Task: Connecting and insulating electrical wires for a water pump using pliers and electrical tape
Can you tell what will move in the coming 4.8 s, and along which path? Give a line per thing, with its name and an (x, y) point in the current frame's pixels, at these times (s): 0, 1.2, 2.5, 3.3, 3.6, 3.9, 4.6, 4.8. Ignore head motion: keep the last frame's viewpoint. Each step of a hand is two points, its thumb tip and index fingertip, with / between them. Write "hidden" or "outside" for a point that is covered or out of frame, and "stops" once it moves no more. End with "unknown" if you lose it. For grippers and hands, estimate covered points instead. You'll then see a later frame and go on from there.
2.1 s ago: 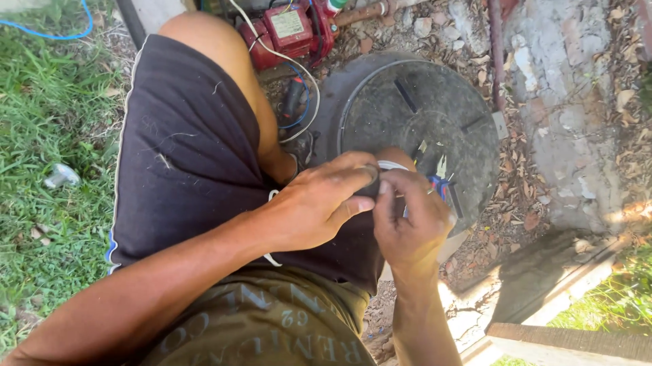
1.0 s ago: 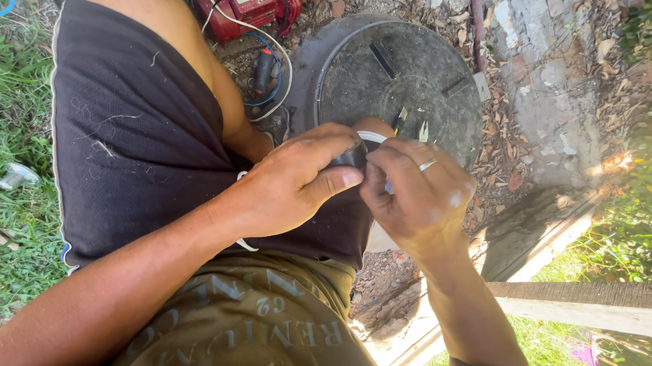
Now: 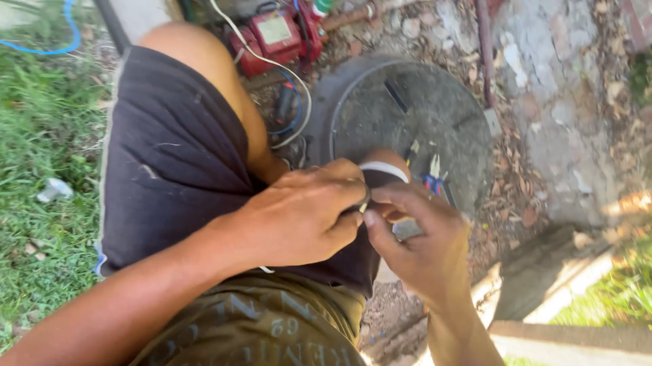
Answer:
black electrical tape roll: (362, 198) (294, 120) (323, 48) (276, 33) (277, 29) (273, 24) stops
left hand: (357, 219)/(350, 214) (290, 82)/(308, 97) (279, 19)/(283, 18) (267, 31)/outside (263, 32)/outside (259, 26)/(273, 1) (261, 21)/(277, 12) (263, 26)/(273, 21)
right hand: (368, 212)/(372, 195) (353, 145)/(349, 97) (334, 43)/(328, 39) (282, 30)/(281, 32) (281, 25)/(279, 27) (276, 19)/(276, 24) (272, 18)/(273, 16) (273, 19)/(272, 19)

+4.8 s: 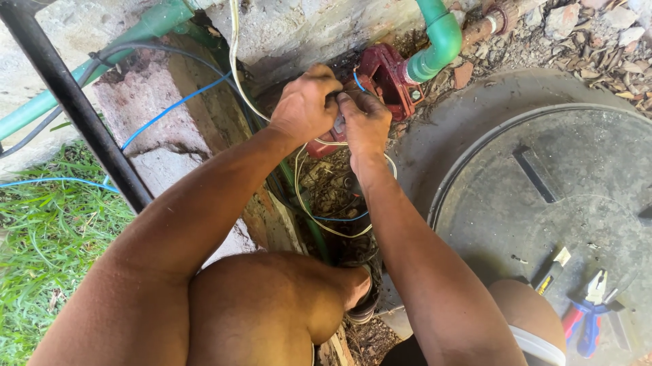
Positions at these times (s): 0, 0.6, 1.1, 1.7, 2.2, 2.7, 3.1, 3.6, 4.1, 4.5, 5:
black electrical tape roll: (337, 98) (340, 100) (337, 75) (348, 83) (354, 98) (337, 74) (347, 69) (343, 68) (349, 102) (357, 106) (339, 74)
short blue pump wire: (358, 80) (356, 80) (358, 77) (354, 75) (350, 74) (351, 76) (353, 75) (354, 74) (356, 72) (358, 78) (352, 68)
left hand: (328, 102)/(341, 88) (332, 91)/(337, 91) (341, 101)/(337, 99) (333, 99)/(342, 94) (339, 96)/(339, 91) (330, 99)/(330, 92) (334, 93)/(336, 80) (332, 95)/(336, 89) (332, 95)/(346, 90) (339, 102)/(343, 101) (341, 100)/(332, 89)
right hand: (341, 95)/(339, 93) (338, 99)/(344, 93) (346, 98)/(360, 94) (337, 100)/(338, 97) (347, 108)/(354, 92) (337, 87)/(359, 85) (347, 84)/(361, 72) (353, 85)/(351, 75) (336, 116)/(345, 110) (348, 106)/(348, 97) (347, 92)/(357, 81)

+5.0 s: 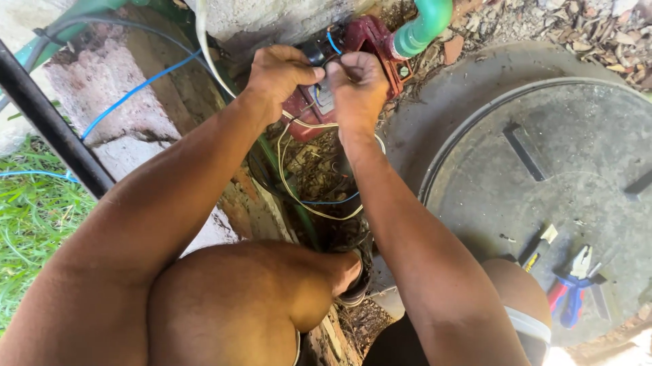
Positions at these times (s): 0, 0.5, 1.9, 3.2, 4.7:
black electrical tape roll: (320, 51) (335, 58) hidden (329, 95) (338, 102)
yellow and black utility knife: (537, 251) (537, 251) (537, 251) (590, 263) (376, 154)
short blue pump wire: (333, 44) hidden hidden (344, 91) (344, 91)
left hand: (323, 80)/(313, 68) (313, 77)/(325, 67) (399, 119)/(400, 112) (329, 101)/(321, 70) (345, 119)/(334, 87)
right hand: (330, 70)/(339, 58) (329, 75)/(334, 68) (352, 160)/(353, 148) (569, 254)/(597, 272) (363, 132)/(361, 118)

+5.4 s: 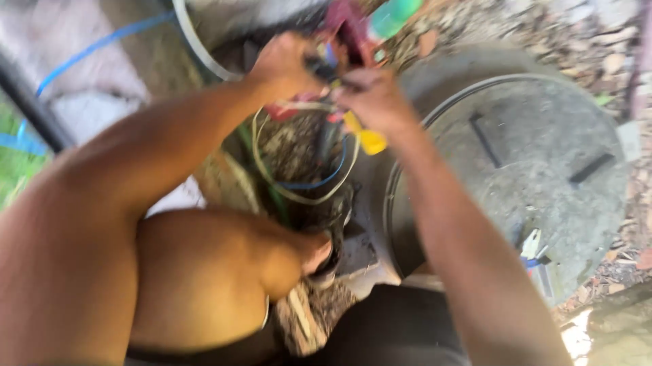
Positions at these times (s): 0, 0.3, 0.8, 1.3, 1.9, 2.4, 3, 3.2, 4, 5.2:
black electrical tape roll: (320, 66) (318, 62) (317, 62) (314, 69) (466, 145) (470, 190) (472, 183) stops
yellow and black utility knife: (352, 116) (350, 112) (431, 149) (453, 162) (487, 183) stops
short blue pump wire: (332, 52) (332, 52) (332, 52) (332, 52) hidden hidden (312, 49) (313, 46) (315, 42) (339, 59)
left hand: (320, 89)/(326, 66) (320, 89)/(324, 64) (326, 87)/(328, 47) (316, 94)/(315, 48) (321, 46)/(291, 36) unknown
right hand: (338, 93)/(333, 92) (336, 97)/(334, 84) (433, 142)/(442, 117) (465, 150)/(476, 154) (455, 162)/(459, 155) (460, 200)/(467, 189) (326, 79)/(325, 84) (331, 74)/(330, 72) (315, 49)/(312, 46) (356, 80)/(360, 38)

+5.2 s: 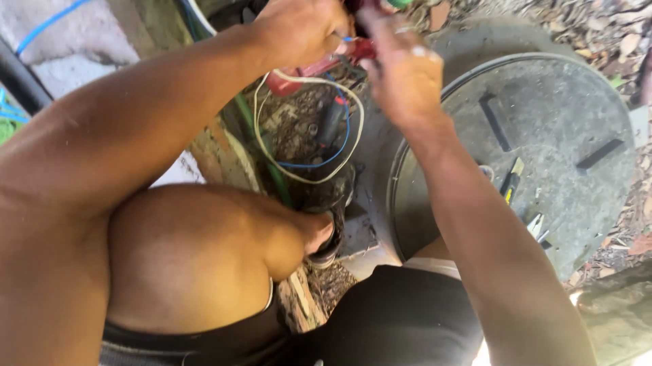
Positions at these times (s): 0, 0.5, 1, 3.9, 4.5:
white electrical cable: (311, 80) (311, 80) (311, 80) (311, 80) (327, 84)
short blue pump wire: (348, 40) (350, 41) (352, 43) (357, 23) (357, 23)
left hand: (341, 47)/(330, 50) (309, 35)/(295, 37) (345, 36)/(344, 40) (298, 10)/(303, 18) (312, 26)/(315, 26)
right hand: (365, 62)/(373, 17) (411, 47)/(411, 44) (368, 33)/(367, 43) (259, 87)/(268, 87) (282, 79)/(283, 85)

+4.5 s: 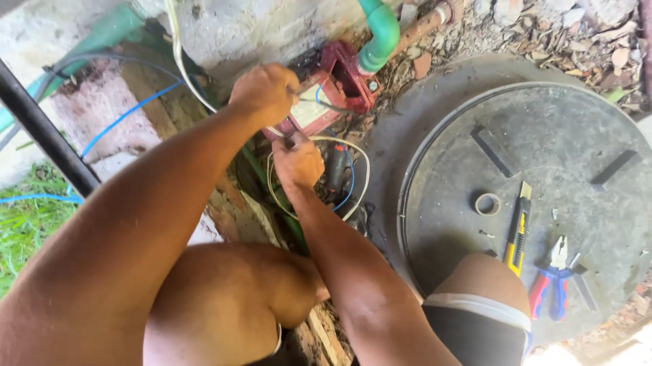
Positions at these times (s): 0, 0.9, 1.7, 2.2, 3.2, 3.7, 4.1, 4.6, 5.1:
white electrical cable: (318, 138) (406, 325) outside outside (334, 168) (328, 169) (327, 177) (330, 170) (318, 160)
short blue pump wire: (318, 95) (318, 95) (318, 95) (318, 95) (343, 97) (346, 103) (348, 104) (350, 104) (325, 104)
left hand: (298, 95)/(302, 94) (412, 265)/(414, 246) outside outside (333, 99)/(338, 91) (339, 112)/(341, 95) (345, 125)/(345, 120) (338, 107)/(338, 84) (285, 83)/(299, 78)
right hand: (281, 140)/(282, 144) (425, 262)/(423, 256) outside outside (325, 104)/(332, 92) (349, 104)/(351, 103) (336, 107)/(335, 104) (353, 106)/(349, 102) (315, 112)/(319, 94)

